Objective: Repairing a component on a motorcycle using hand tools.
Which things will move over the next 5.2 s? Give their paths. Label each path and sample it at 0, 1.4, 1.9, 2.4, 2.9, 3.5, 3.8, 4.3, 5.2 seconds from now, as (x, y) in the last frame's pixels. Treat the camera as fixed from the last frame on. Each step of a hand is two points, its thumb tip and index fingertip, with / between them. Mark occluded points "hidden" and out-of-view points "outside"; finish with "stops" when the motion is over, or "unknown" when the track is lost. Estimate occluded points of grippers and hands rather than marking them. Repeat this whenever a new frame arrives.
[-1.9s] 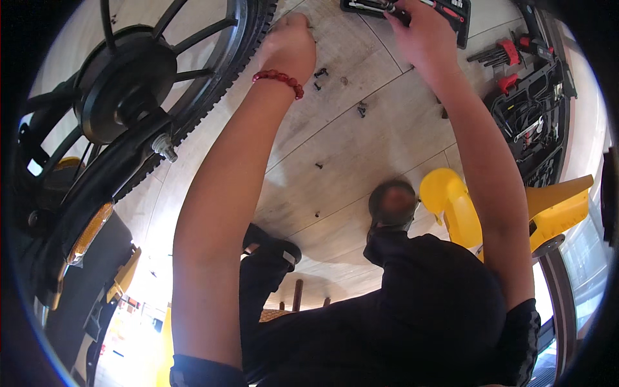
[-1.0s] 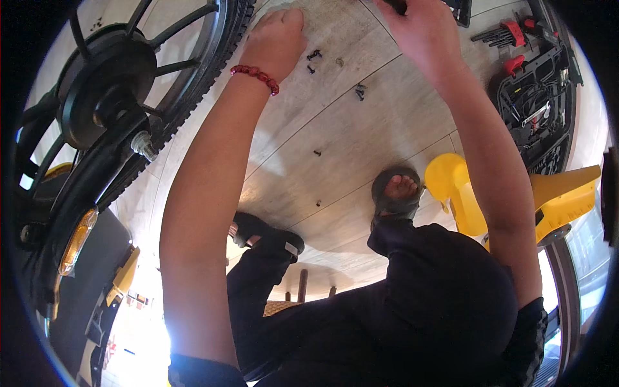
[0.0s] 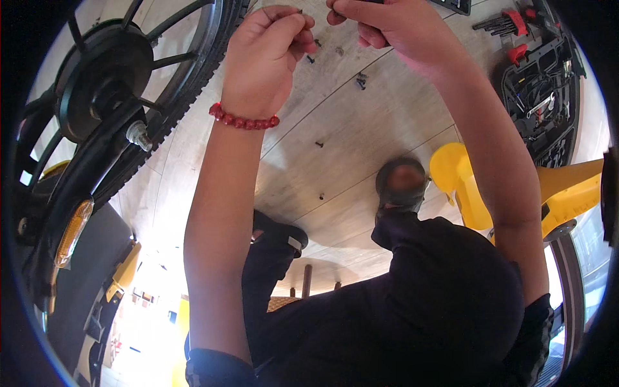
black-handled bit screwdriver: (371, 3) outside (485, 54) hidden hidden hidden hidden hidden hidden
left hand: (294, 20)/(301, 17) (327, 118)/(330, 103) (358, 320)/(364, 307) outside unknown
right hand: (334, 7)/(330, 13) outside (458, 79)/(448, 52) unknown

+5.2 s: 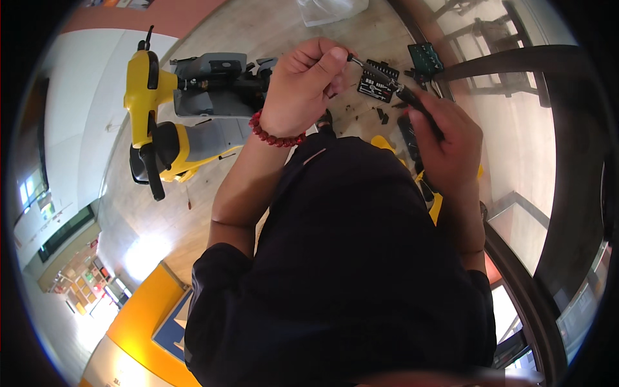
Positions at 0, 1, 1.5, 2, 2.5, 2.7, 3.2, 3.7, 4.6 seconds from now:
black-handled bit screwdriver: (418, 106) (438, 157) (393, 193) (277, 239) (219, 241) (203, 252) (229, 207) (243, 158) (247, 177)
small black screw: (348, 56) (301, 187) (311, 225) hidden hidden hidden hidden hidden hidden
metal screwdriver bit: (362, 64) (422, 143) (373, 187) (258, 242) (197, 280) (210, 265) (233, 213) (245, 163) hidden
left hand: (333, 53)/(349, 59) (294, 178)/(304, 195) (309, 221)/(309, 223) (244, 242)/(256, 238) (192, 282)/(199, 283) (203, 266)/(211, 267) (240, 227)/(240, 223) (256, 186)/(256, 183) (262, 189)/(261, 185)
right hand: (412, 114)/(413, 92) (430, 162)/(428, 149) (388, 201)/(384, 188) (277, 245)/(274, 235) (221, 245)/(225, 244) (206, 260)/(205, 255) (231, 213)/(234, 210) (246, 163)/(247, 161) (247, 181)/(250, 175)

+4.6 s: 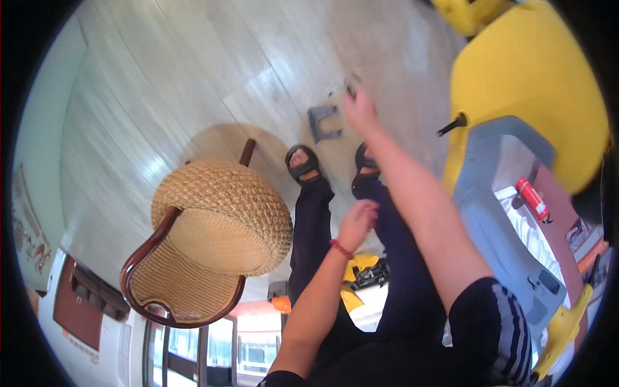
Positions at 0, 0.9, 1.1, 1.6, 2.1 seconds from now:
black-handled bit screwdriver: (350, 91) outside outside outside outside
metal screwdriver bit: (355, 77) hidden hidden hidden outside
left hand: (370, 210)/(376, 206) outside unknown
right hand: (343, 94)/(352, 97) outside outside outside outside

